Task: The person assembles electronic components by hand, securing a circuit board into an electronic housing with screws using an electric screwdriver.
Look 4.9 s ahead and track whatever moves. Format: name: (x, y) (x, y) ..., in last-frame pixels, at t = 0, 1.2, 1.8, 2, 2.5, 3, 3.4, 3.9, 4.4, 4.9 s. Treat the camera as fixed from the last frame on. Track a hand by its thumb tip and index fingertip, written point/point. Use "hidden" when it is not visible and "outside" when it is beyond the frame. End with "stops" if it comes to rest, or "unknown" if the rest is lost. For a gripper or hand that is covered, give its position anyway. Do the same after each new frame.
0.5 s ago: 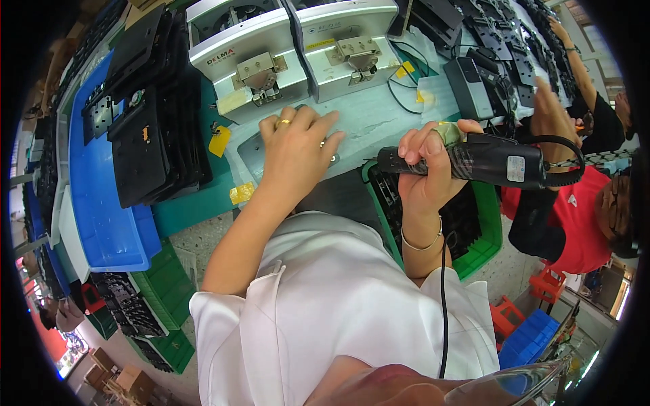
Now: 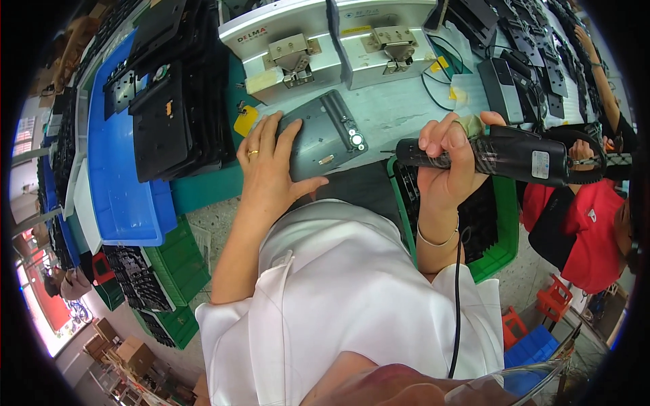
black electric screwdriver: (490, 155) (410, 106) (424, 102) (422, 98) (441, 104) (447, 77) (423, 24) (388, 9) (381, 6) (312, 2)
black electronic housing panel: (317, 135) (90, 141) (166, 126) stops
black housing panel with orange tab: (120, 93) (120, 93) (120, 93) (120, 93) (123, 94) (125, 90) (104, 144) (189, 250) (257, 224) (312, 146)
left hand: (319, 184)/(298, 124) (40, 151)/(68, 114) (195, 85)/(173, 52) (184, 74)/(159, 49) (138, 103)/(113, 108) (142, 97)/(116, 103) (115, 163)/(94, 164) (211, 293)/(170, 272) (270, 284)/(223, 245) (305, 197)/(287, 155)
right hand: (455, 132)/(482, 109) (343, 117)/(367, 66) (364, 106)/(388, 71) (363, 100)/(389, 68) (399, 94)/(422, 65) (416, 60)/(443, 30) (360, 3)/outside (310, 9)/outside (308, 6)/outside (256, 9)/outside

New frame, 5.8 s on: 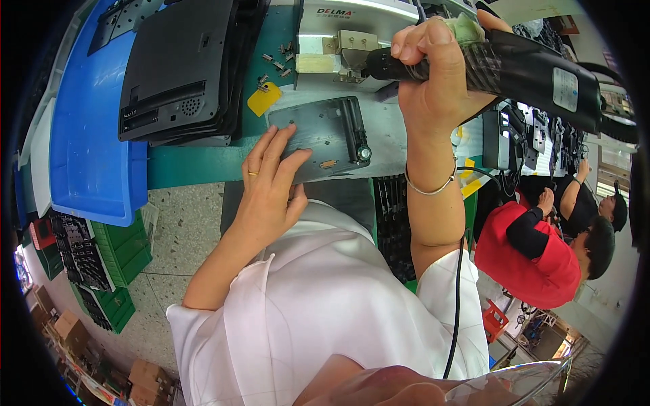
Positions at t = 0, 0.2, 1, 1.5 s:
black electric screwdriver: (487, 66) (484, 59) (482, 124) (475, 127)
left hand: (295, 188)/(307, 153) (290, 189)/(306, 153) (346, 188)/(358, 172) (341, 176)/(362, 164)
right hand: (438, 27)/(475, 7) (424, 15)/(463, 0) (433, 108)/(461, 74) (420, 114)/(448, 83)

